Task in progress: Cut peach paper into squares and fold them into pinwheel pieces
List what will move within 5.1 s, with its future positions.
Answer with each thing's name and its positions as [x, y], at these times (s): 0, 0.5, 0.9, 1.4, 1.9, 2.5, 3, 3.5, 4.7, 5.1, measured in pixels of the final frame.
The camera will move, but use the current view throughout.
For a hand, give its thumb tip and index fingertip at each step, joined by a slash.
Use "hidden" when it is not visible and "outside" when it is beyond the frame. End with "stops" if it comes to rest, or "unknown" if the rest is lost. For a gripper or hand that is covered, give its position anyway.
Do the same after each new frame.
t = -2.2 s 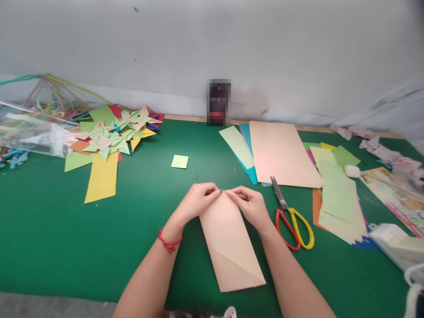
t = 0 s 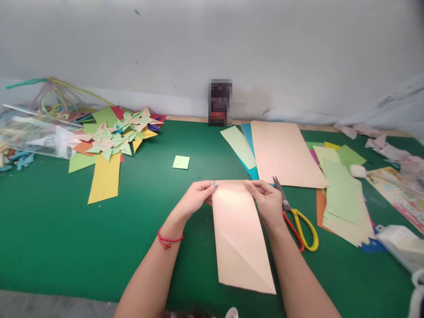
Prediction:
folded peach paper sheet: [239, 233] [242, 238] [238, 232] [237, 232] [240, 232] [235, 229] [230, 222] [231, 226] [231, 219] [231, 218]
left hand: [221, 184]/[218, 196] [218, 181]/[221, 192] [217, 180]/[225, 182] [219, 185]/[223, 184] [216, 185]/[221, 188] [221, 187]/[218, 195] [223, 184]/[219, 193] [221, 182]/[214, 195] [221, 186]/[219, 192] [219, 185]/[217, 194]
right hand: [248, 185]/[246, 186] [248, 184]/[245, 186] [248, 184]/[246, 185] [242, 187]/[240, 189] [243, 187]/[241, 188] [245, 186]/[244, 187] [250, 185]/[248, 184] [252, 183]/[249, 182] [256, 180]/[254, 180] [258, 179]/[255, 179]

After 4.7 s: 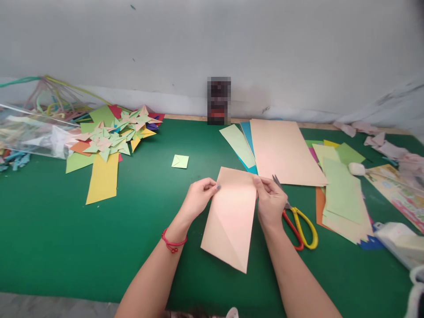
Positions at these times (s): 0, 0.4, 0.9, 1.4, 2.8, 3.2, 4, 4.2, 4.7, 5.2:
folded peach paper sheet: [231, 218] [231, 217] [233, 212] [230, 212] [221, 226] [222, 225] [222, 226] [222, 225] [222, 225] [225, 218]
left hand: [220, 185]/[218, 191] [218, 185]/[217, 194] [224, 187]/[223, 192] [220, 185]/[216, 196] [215, 179]/[215, 181] [210, 175]/[208, 186] [208, 176]/[197, 190] [208, 177]/[196, 191] [208, 174]/[200, 190] [218, 177]/[213, 189]
right hand: [256, 179]/[254, 179] [258, 178]/[255, 178] [261, 178]/[259, 177] [261, 177]/[258, 178] [243, 184]/[240, 184] [242, 185]/[239, 184] [242, 185]/[239, 185] [242, 185]/[239, 184] [242, 184]/[240, 184] [249, 182]/[246, 182]

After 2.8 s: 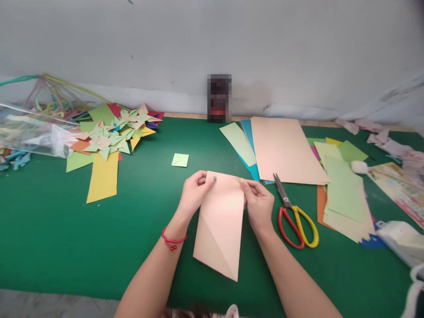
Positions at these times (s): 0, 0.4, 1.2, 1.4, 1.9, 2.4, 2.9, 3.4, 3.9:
folded peach paper sheet: [221, 224] [222, 224] [222, 225] [222, 224] [222, 224] [225, 217] [226, 215] [227, 210] [230, 208]
left hand: [215, 178]/[215, 180] [210, 174]/[208, 185] [208, 175]/[197, 189] [208, 175]/[196, 189] [208, 173]/[200, 188] [217, 176]/[213, 187] [217, 177]/[205, 191] [220, 180]/[210, 192] [220, 182]/[218, 191]
right hand: [243, 182]/[240, 182] [242, 183]/[239, 183] [242, 184]/[239, 183] [242, 183]/[239, 183] [242, 183]/[240, 182] [249, 180]/[247, 180] [250, 180]/[248, 179] [255, 178]/[252, 178] [259, 176]/[256, 177]

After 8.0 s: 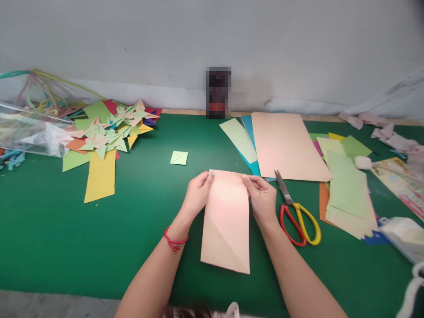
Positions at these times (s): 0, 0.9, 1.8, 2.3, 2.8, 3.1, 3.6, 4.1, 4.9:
folded peach paper sheet: [227, 220] [231, 216] [238, 217] [239, 212] [241, 217] [242, 217] [241, 207] [243, 199] [241, 184]
left hand: [215, 175]/[214, 186] [217, 175]/[219, 185] [221, 181]/[221, 172] [221, 193]/[233, 193] [227, 209]/[242, 200] [226, 216]/[242, 210] [226, 210]/[238, 209] [228, 213]/[237, 214] [223, 186]/[221, 178]
right hand: [245, 178]/[242, 178] [246, 177]/[244, 177] [253, 174]/[252, 174] [256, 173]/[254, 173] [254, 173]/[252, 174] [255, 173]/[253, 174] [257, 173]/[254, 174] [260, 173]/[256, 173] [259, 175]/[258, 172]

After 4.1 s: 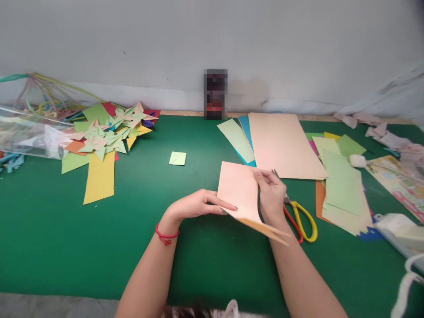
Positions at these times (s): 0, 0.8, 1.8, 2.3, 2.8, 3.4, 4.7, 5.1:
folded peach paper sheet: [240, 198] [238, 183] [236, 185] [236, 186] [236, 189] [235, 188] [232, 188] [231, 194]
left hand: [226, 211]/[235, 213] [221, 185]/[218, 178] [218, 184]/[220, 170] [217, 179]/[213, 167] [218, 181]/[217, 172] [218, 180]/[216, 174] [214, 179]/[213, 176] [217, 183]/[217, 178]
right hand: [257, 172]/[253, 173] [256, 174]/[255, 171] [255, 174]/[253, 173] [252, 176]/[251, 174] [252, 175]/[251, 174] [252, 176]/[251, 175] [249, 175]/[244, 171] [245, 168]/[237, 169]

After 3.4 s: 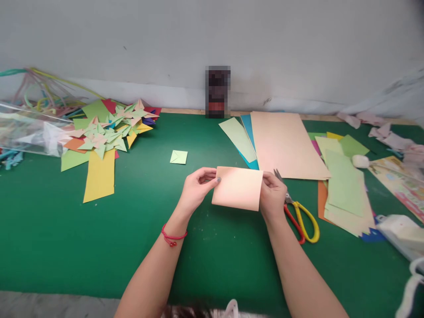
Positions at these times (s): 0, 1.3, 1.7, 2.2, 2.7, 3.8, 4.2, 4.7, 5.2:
left hand: [220, 180]/[219, 173] [216, 178]/[215, 176] [219, 182]/[219, 178] [222, 171]/[228, 165] [228, 161]/[231, 163] [226, 163]/[230, 167] [229, 167]/[232, 171] stops
right hand: [254, 176]/[254, 175] [252, 174]/[246, 171] [248, 168]/[239, 168] [236, 163]/[231, 170] [239, 163]/[234, 169] [239, 167]/[232, 173] [241, 168]/[233, 170] stops

